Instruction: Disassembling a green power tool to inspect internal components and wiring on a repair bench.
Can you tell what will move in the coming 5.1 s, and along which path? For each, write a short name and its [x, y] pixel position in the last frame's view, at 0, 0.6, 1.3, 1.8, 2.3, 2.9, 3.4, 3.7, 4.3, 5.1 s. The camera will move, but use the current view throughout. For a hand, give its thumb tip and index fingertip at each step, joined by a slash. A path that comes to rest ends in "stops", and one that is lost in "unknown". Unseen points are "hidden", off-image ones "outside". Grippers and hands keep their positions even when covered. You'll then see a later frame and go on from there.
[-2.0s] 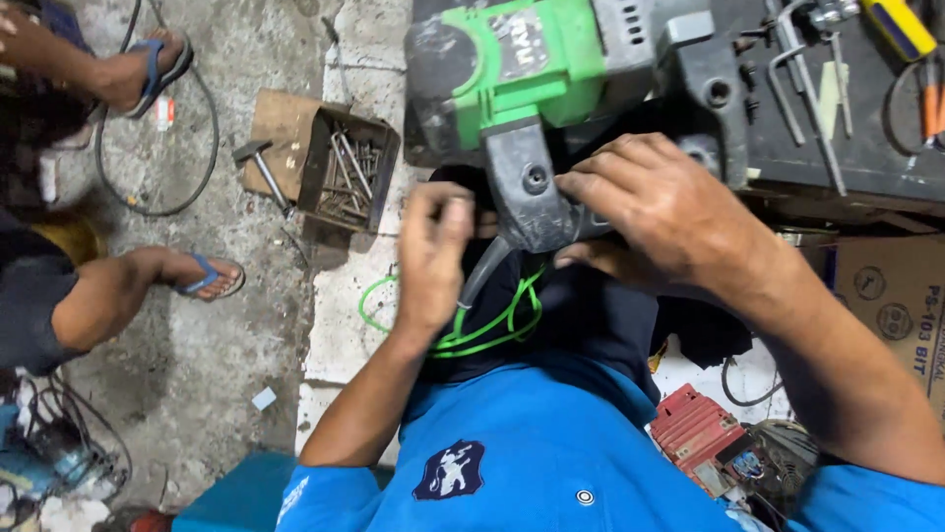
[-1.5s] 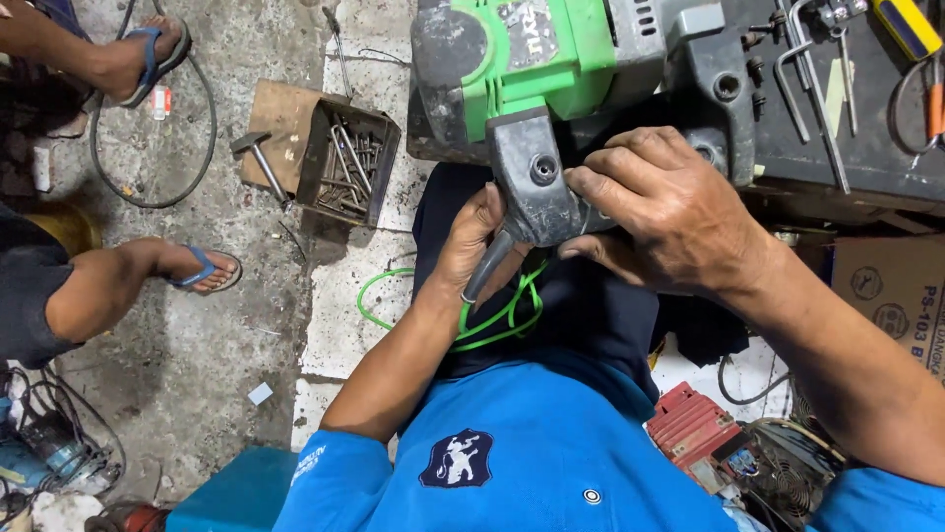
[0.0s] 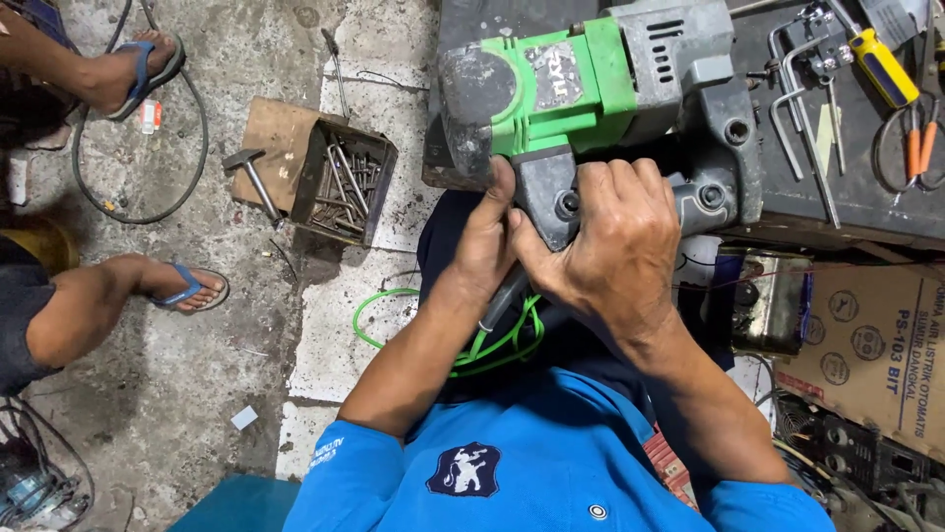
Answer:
grey plastic handle cover: [650, 214] [617, 237] [655, 231] [655, 227] [649, 224] [742, 195] [838, 204] [821, 212] stops
left hand: [495, 162]/[557, 152] [492, 165]/[559, 160] [492, 170]/[555, 141] [494, 168]/[580, 176] [491, 168]/[572, 170] [492, 165]/[578, 174] [502, 178]/[563, 166] [503, 177]/[564, 170] stops
right hand: [520, 208]/[586, 208] [563, 256]/[611, 168] [656, 268]/[649, 191] [699, 162]/[788, 76] [694, 115]/[767, 99] [797, 87]/[840, 59] [869, 127]/[899, 98] [841, 131]/[853, 107] [831, 131]/[846, 100] [829, 131]/[844, 98]

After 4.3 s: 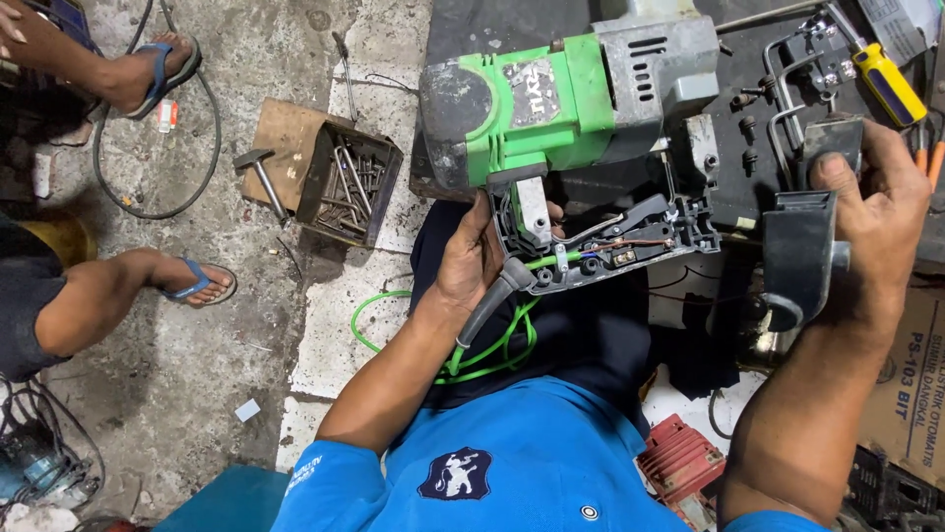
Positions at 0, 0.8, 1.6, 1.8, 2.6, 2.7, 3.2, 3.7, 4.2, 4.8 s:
grey plastic handle cover: [812, 236] [811, 239] [803, 248] [805, 247] [799, 248] [800, 245] [801, 249] [783, 252] [764, 265] [754, 322]
left hand: [481, 195]/[543, 190] [480, 192]/[545, 191] [482, 195]/[546, 196] [483, 196]/[546, 200] [479, 197]/[546, 199] [481, 196]/[549, 197] [482, 197]/[549, 201] [486, 211]/[516, 216] [437, 258]/[441, 225] [667, 409]/[638, 304]
right hand: [819, 153]/[839, 121] [818, 154]/[837, 119] [830, 157]/[841, 121] [832, 154]/[840, 119] [825, 158]/[838, 118] [824, 153]/[836, 118] [827, 158]/[837, 121] [828, 167]/[860, 121] [824, 181]/[881, 134] [829, 262]/[913, 210]

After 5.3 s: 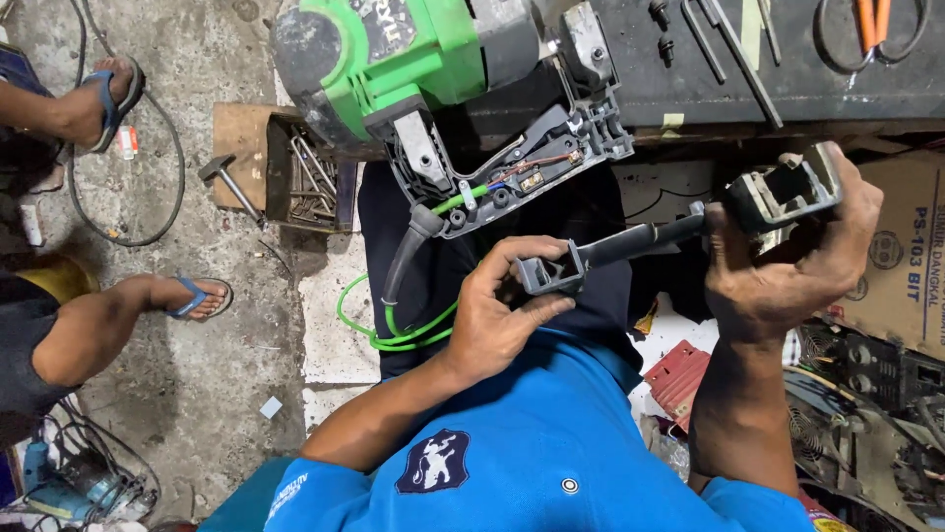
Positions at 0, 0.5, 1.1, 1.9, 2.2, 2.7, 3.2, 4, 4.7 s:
grey plastic handle cover: [657, 236] [657, 213] [654, 205] [650, 211] [645, 201] [653, 184] [647, 184] [650, 190] [646, 218]
left hand: [572, 301]/[555, 253] [567, 294]/[538, 252] [568, 292]/[536, 256] [575, 307]/[540, 270] [566, 286]/[536, 254] [565, 275]/[540, 253] [568, 277]/[548, 258] [575, 282]/[549, 250] [570, 277]/[538, 234]
right hand: [713, 205]/[827, 148] [716, 216]/[834, 169] [714, 212]/[828, 171] [712, 189]/[806, 146] [712, 187]/[808, 150] [716, 195]/[819, 164] [716, 184]/[803, 154] [706, 168]/[795, 134] [712, 175]/[807, 141]

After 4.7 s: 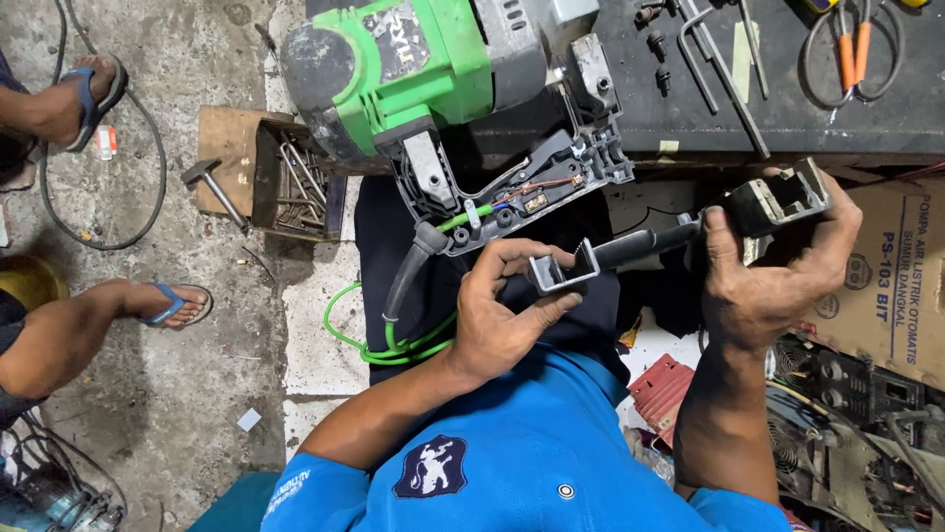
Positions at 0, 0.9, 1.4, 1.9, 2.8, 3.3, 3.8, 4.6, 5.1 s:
grey plastic handle cover: [653, 241] [657, 242] [670, 217] [665, 204] [641, 206] [636, 221] [609, 226] [603, 245] [611, 251]
left hand: [576, 296]/[546, 254] [572, 299]/[541, 259] [575, 301]/[554, 272] [552, 290]/[558, 286] [568, 312]/[555, 298] [571, 315]/[550, 300] [570, 335]/[552, 324] [571, 361]/[577, 359] [580, 367]/[580, 369]
right hand: [715, 202]/[805, 174] [713, 204]/[808, 174] [741, 221]/[848, 205] [734, 218]/[836, 206] [680, 231]/[802, 201] [661, 227]/[745, 187] [652, 221]/[740, 191] [660, 246]/[742, 210] [666, 256]/[750, 221]

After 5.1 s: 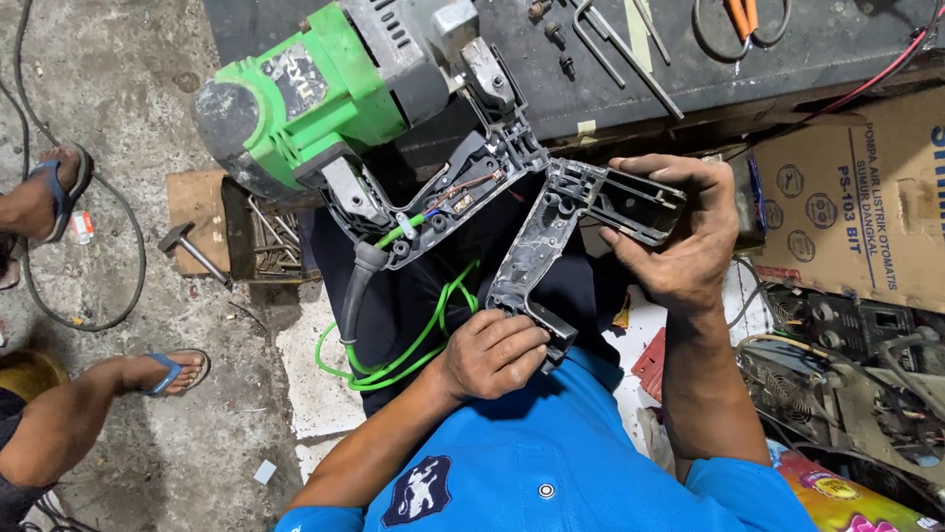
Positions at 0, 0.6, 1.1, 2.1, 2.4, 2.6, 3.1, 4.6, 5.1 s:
grey plastic handle cover: [546, 233] [583, 216] [597, 195] [623, 164] [704, 27] outside outside outside outside
left hand: [544, 351]/[544, 353] [526, 324]/[549, 342] [531, 308]/[545, 320] [524, 278]/[519, 272] [504, 326]/[465, 315] [403, 283]/[347, 262] [311, 242]/[313, 225] [310, 185]/[394, 187] [307, 180]/[399, 185]
right hand: [595, 227]/[662, 178] [656, 226]/[727, 178] [673, 209]/[755, 174] [696, 239]/[801, 142] [719, 122]/[848, 76] [666, 70]/[801, 37] [580, 52]/[666, 33] [530, 126]/[519, 87] [534, 117]/[521, 80]

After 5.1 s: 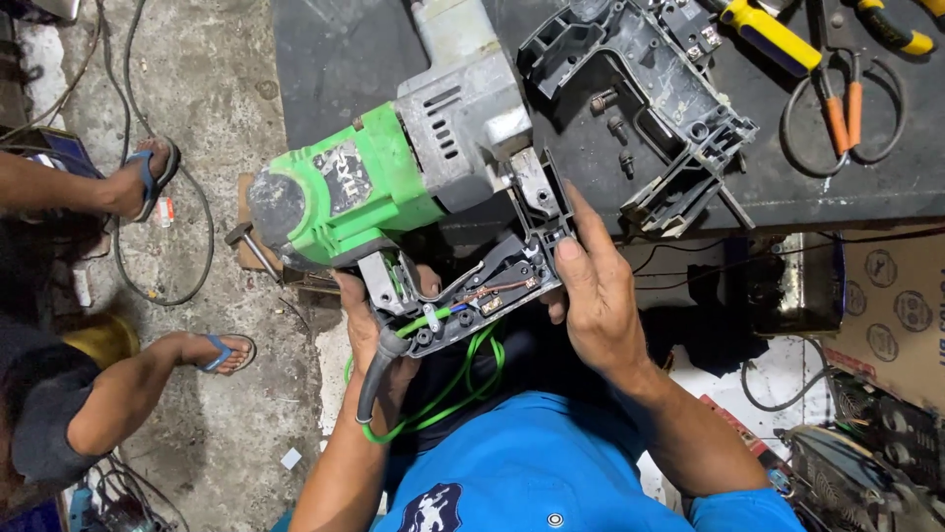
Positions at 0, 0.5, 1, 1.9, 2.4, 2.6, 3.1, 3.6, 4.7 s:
left hand: [341, 266]/[429, 274] [344, 258]/[430, 272] [366, 238]/[445, 248] [362, 270]/[425, 266] [387, 214]/[469, 206] [378, 228]/[462, 212] [346, 284]/[428, 270] [354, 278]/[423, 284] [371, 261]/[428, 238]
right hand: [572, 243]/[567, 190] [571, 247]/[569, 193] [574, 247]/[568, 189] [594, 238]/[579, 176] [600, 204]/[585, 148] [593, 195]/[572, 142] [558, 209]/[536, 153] [520, 231]/[503, 172] [583, 177]/[560, 127]

